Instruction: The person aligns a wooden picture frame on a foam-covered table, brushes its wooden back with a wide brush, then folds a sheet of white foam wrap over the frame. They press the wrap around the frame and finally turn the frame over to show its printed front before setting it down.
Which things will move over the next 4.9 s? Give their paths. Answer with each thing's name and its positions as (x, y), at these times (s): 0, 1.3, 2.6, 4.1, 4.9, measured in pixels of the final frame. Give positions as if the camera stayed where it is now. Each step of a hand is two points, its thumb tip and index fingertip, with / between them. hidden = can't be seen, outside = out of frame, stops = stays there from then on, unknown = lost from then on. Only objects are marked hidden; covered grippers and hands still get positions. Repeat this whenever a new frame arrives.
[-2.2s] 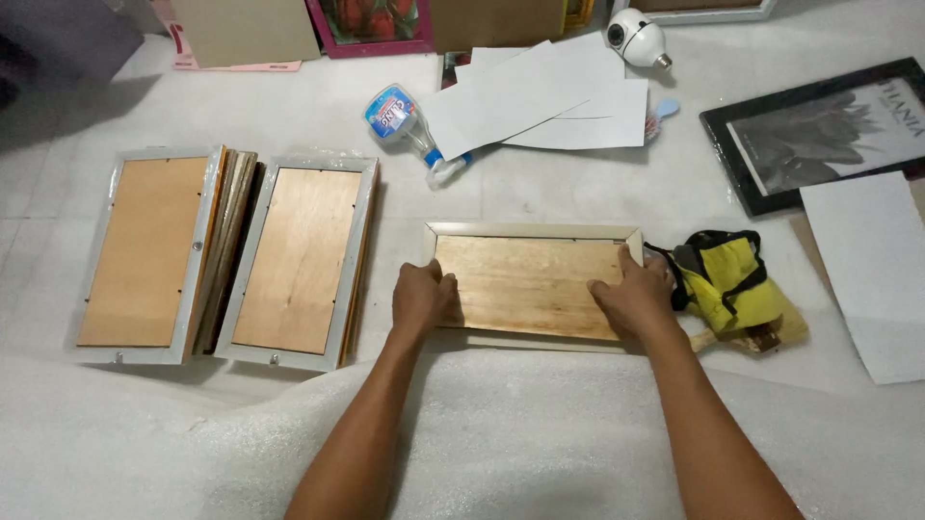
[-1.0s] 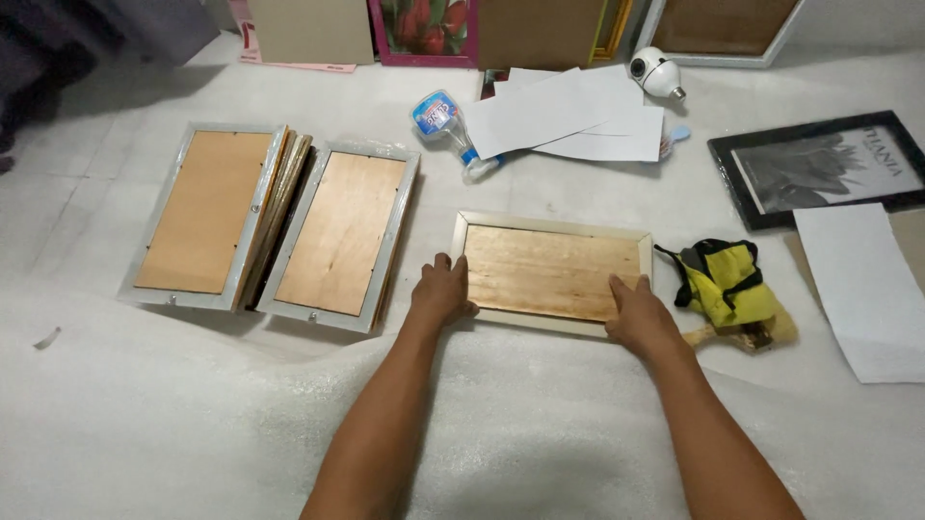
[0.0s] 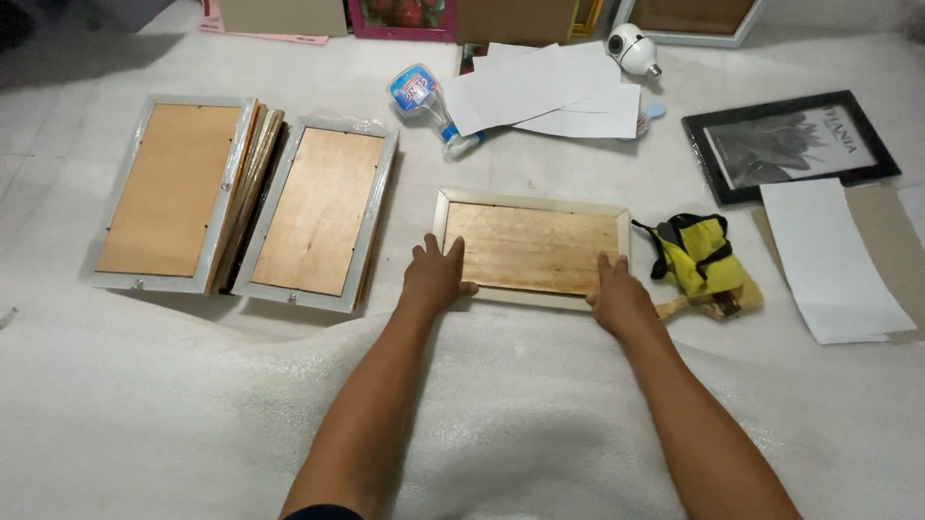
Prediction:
left hand: (475, 286)/(455, 242) (479, 271)/(460, 231) (588, 406)/(535, 346) (578, 394)/(538, 356) (504, 317)/(501, 284)
right hand: (594, 297)/(603, 258) (606, 306)/(617, 286) (540, 326)/(543, 318) (575, 347)/(586, 333) (559, 347)/(568, 332)

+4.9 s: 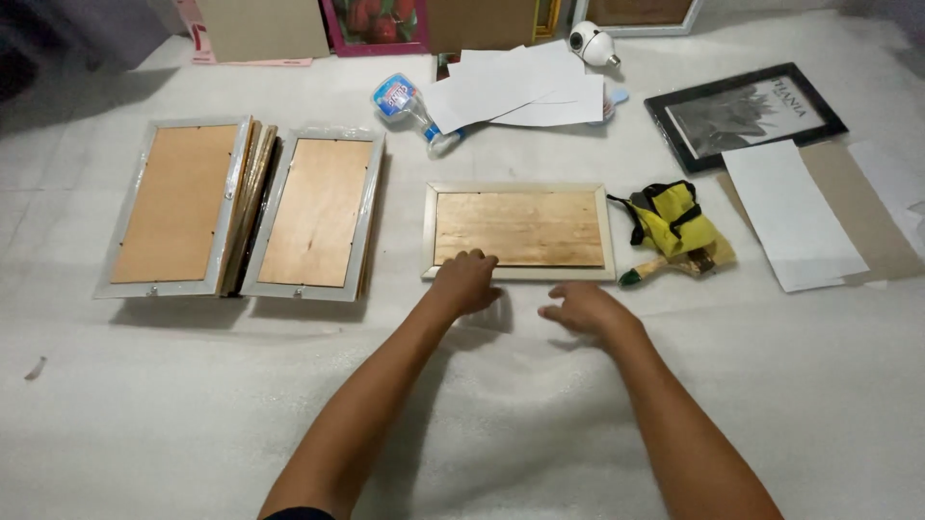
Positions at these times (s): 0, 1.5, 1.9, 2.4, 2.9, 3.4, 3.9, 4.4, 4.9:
left hand: (496, 294)/(491, 265) (526, 259)/(527, 236) (528, 254)/(528, 232) (525, 251)/(528, 231) (523, 256)/(528, 235) (523, 260)/(525, 241) (524, 268)/(537, 245) (524, 270)/(536, 248) (531, 273)/(551, 251)
right hand: (547, 311)/(555, 300) (564, 285)/(564, 273) (558, 283)/(563, 267) (555, 280)/(562, 269) (557, 280)/(563, 271) (571, 287)/(570, 272) (566, 288)/(563, 264) (561, 290)/(566, 262) (571, 279)/(589, 254)

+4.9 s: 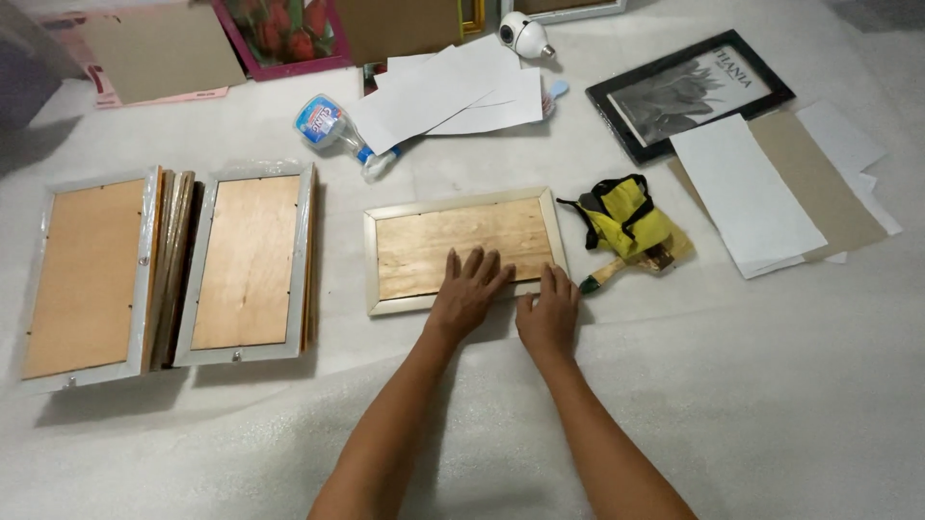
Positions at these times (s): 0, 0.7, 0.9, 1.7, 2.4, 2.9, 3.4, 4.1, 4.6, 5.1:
left hand: (489, 293)/(506, 268) (393, 288)/(366, 257) (395, 297)/(367, 274) (404, 296)/(380, 274) (406, 292)/(383, 271) (406, 293)/(383, 271) (406, 296)/(377, 266) (405, 298)/(379, 270) (417, 299)/(384, 265) (418, 288)/(401, 262)
right hand: (529, 298)/(545, 268) (519, 302)/(539, 269) (514, 306)/(538, 269) (430, 327)/(429, 303) (426, 313)/(427, 298) (425, 310)/(428, 297) (438, 312)/(430, 287) (435, 307)/(441, 281) (450, 321)/(448, 305) (440, 323)/(435, 297)

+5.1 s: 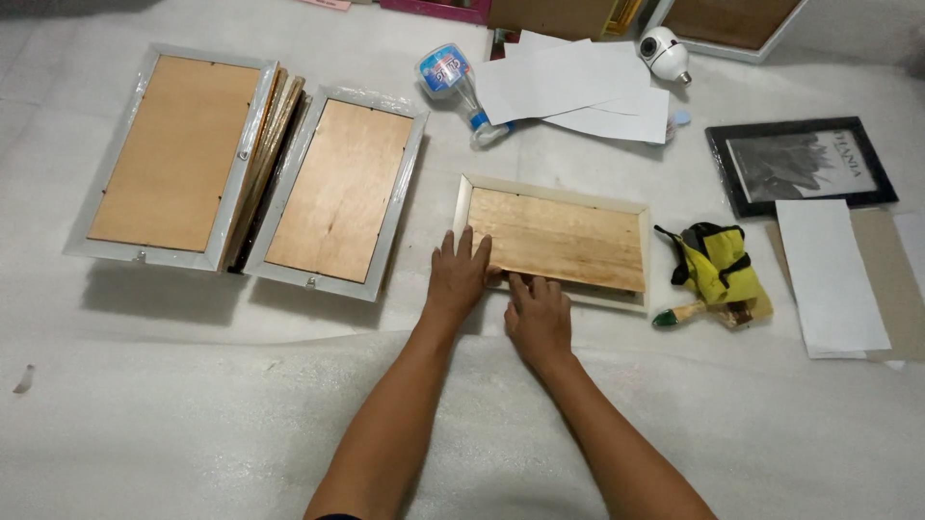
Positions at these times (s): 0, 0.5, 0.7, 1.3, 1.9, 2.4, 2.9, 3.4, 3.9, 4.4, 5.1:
left hand: (496, 266)/(487, 236) (497, 268)/(488, 238) (497, 268)/(489, 237) (498, 270)/(487, 240) (499, 274)/(485, 240) (506, 277)/(468, 231) (506, 276)/(478, 234) (536, 280)/(538, 238) (550, 267)/(557, 242) stops
right hand: (512, 307)/(514, 280) (502, 289)/(506, 276) (499, 289)/(504, 275) (505, 291)/(506, 279) (569, 318)/(591, 296) (605, 307)/(645, 286) (609, 314)/(628, 286) (610, 315)/(627, 286) (588, 307)/(595, 282) (592, 299)/(597, 288) (601, 307)/(607, 285)

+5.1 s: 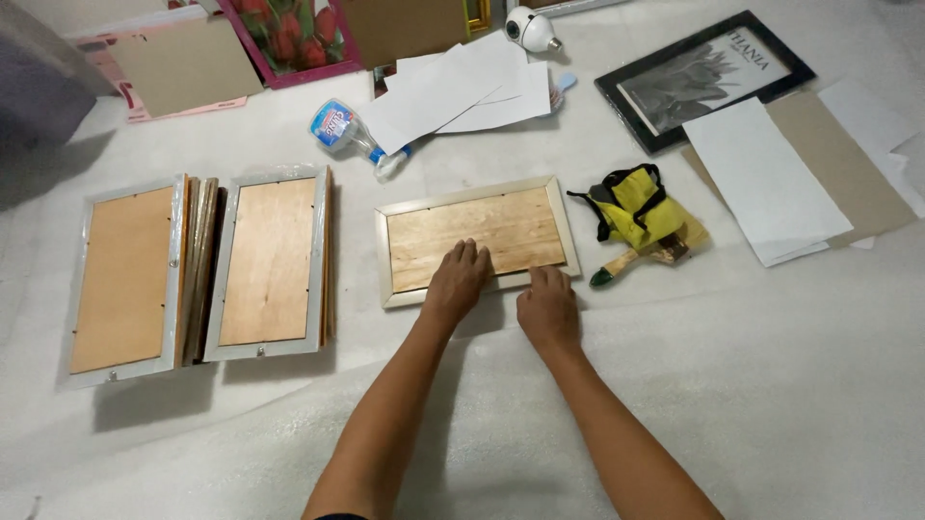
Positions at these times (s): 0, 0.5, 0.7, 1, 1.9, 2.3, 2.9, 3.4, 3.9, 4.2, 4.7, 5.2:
light plywood backing board: (474, 240) (470, 244) (472, 242) (473, 246) (472, 246) (472, 246) (471, 245) (464, 224) (456, 170) (490, 153) (488, 251) (491, 241)
left hand: (481, 273)/(481, 251) (426, 278)/(378, 263) (436, 288)/(386, 260) (447, 303)/(391, 259) (445, 303)/(391, 260) (446, 302)/(385, 267) (445, 302)/(386, 266) (421, 273)/(388, 250) (359, 228)/(344, 221) (419, 244)/(420, 239) (390, 279)/(402, 257) (401, 271)/(380, 262)
right hand: (530, 292)/(531, 270) (527, 296)/(541, 263) (536, 291)/(552, 254) (538, 273)/(562, 235) (542, 279)/(559, 237) (538, 277)/(560, 238) (534, 274)/(552, 246) (535, 236)/(535, 212) (548, 235)/(555, 233) (542, 252)/(533, 255) (521, 254)/(531, 265) (515, 262)/(516, 269)

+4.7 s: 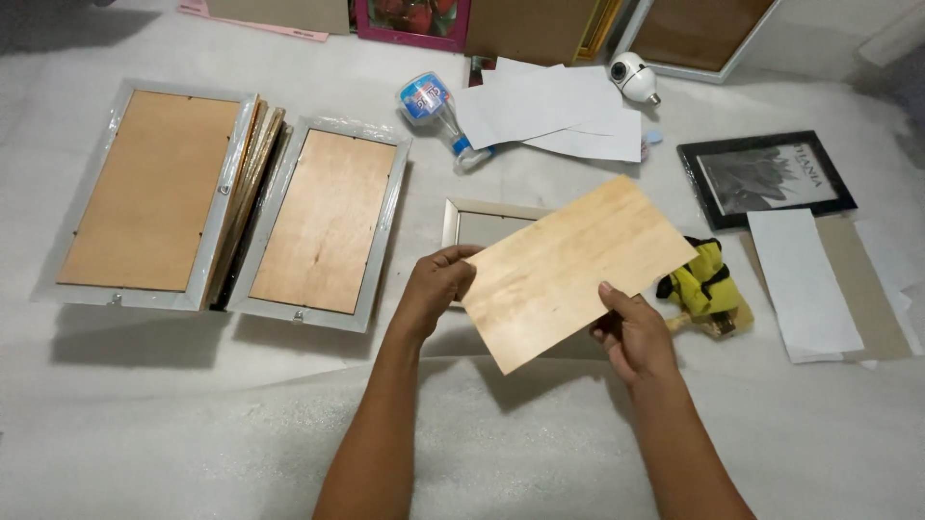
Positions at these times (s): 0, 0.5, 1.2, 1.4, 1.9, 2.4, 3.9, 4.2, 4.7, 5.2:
light plywood backing board: (575, 274) (561, 262) (541, 260) (537, 258) (536, 257) (534, 261) (541, 264) (542, 266) (535, 261) (535, 260)
left hand: (469, 273)/(479, 253) (469, 266)/(441, 249) (491, 295)/(465, 255) (488, 291)/(461, 250) (483, 291)/(449, 252) (479, 295)/(446, 259) (481, 280)/(450, 263) (482, 285)/(449, 268) (485, 305)/(450, 258) (480, 294)/(449, 257)
right hand: (605, 286)/(608, 299) (574, 288)/(570, 294) (573, 291)/(570, 295) (599, 313)/(612, 286) (598, 306)/(619, 293) (596, 311)/(617, 295) (601, 312)/(628, 297) (602, 314)/(626, 300) (583, 317)/(614, 293) (594, 314)/(616, 293)

